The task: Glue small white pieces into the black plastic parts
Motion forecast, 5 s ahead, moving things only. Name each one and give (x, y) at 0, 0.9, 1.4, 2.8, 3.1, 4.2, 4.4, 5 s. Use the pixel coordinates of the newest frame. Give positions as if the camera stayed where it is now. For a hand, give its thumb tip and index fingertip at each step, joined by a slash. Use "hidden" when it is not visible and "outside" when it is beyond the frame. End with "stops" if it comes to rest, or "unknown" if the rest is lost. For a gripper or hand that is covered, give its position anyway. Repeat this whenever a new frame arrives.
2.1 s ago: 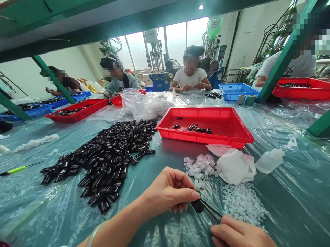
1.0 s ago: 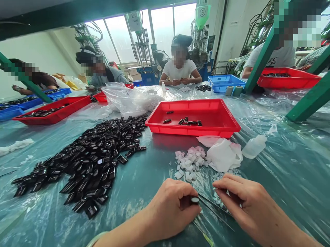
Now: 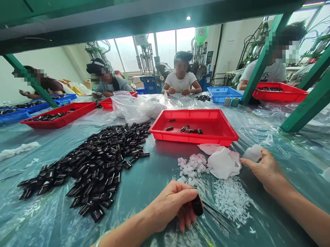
black plastic part: (197, 205) (210, 222) (213, 225) (212, 225) (212, 225) (212, 226) stops
translucent glue bottle: (253, 154) (225, 195) (226, 198) (228, 201) (228, 201) (228, 195) (230, 186) (240, 163)
left hand: (201, 190)/(201, 212) (220, 240)/(213, 241) (222, 243)/(210, 244) (223, 243)/(202, 242) (224, 246)/(196, 237) (224, 245)/outside (224, 246)/(224, 241) outside/(225, 231)
right hand: (243, 152)/(244, 149) (237, 186)/(216, 185) (236, 201)/(214, 191) (235, 204)/(215, 194) (232, 197)/(214, 193) (237, 188)/(218, 186) (235, 180)/(219, 171) (234, 166)/(232, 151)

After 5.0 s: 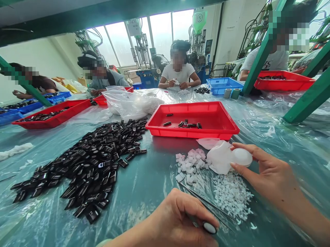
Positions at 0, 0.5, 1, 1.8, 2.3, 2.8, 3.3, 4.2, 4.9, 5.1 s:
black plastic part: (209, 228) (208, 220) (209, 223) (211, 227) (210, 227) (212, 228) (207, 221) (201, 212) stops
translucent glue bottle: (240, 158) (237, 164) (226, 192) (225, 196) (228, 196) (224, 195) (252, 146) (252, 150) stops
small white piece: hidden hidden hidden hidden hidden hidden hidden hidden (205, 185) (204, 199)
left hand: outside/(224, 231) (219, 246)/(217, 234) outside/(218, 240) outside outside outside (217, 240)/(218, 231) (208, 225)/(212, 221) (209, 224)/(212, 224) (208, 225)/(211, 226)
right hand: (234, 161)/(231, 146) (234, 167)/(227, 153) (236, 181)/(214, 183) (237, 193)/(213, 189) (240, 198)/(213, 190) (236, 192)/(213, 187) (241, 149)/(242, 142) (203, 188)/(192, 190) (209, 186)/(205, 191) (208, 199)/(204, 205)

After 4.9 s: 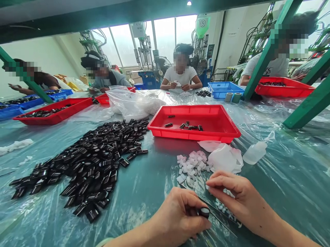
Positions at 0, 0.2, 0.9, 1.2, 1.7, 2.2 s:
small white piece: (207, 187) (207, 200) (205, 211) (205, 212) (204, 212) hidden
left hand: (210, 226)/(213, 226) (210, 227)/(213, 228) (218, 226)/(215, 235) (213, 228)/(214, 239) (215, 228)/(217, 235) (215, 209)/(206, 223)
right hand: (212, 188)/(207, 192) (211, 200)/(206, 206) (215, 214)/(204, 218) (216, 217)/(203, 219) (215, 217)/(203, 222) (219, 196)/(210, 196)

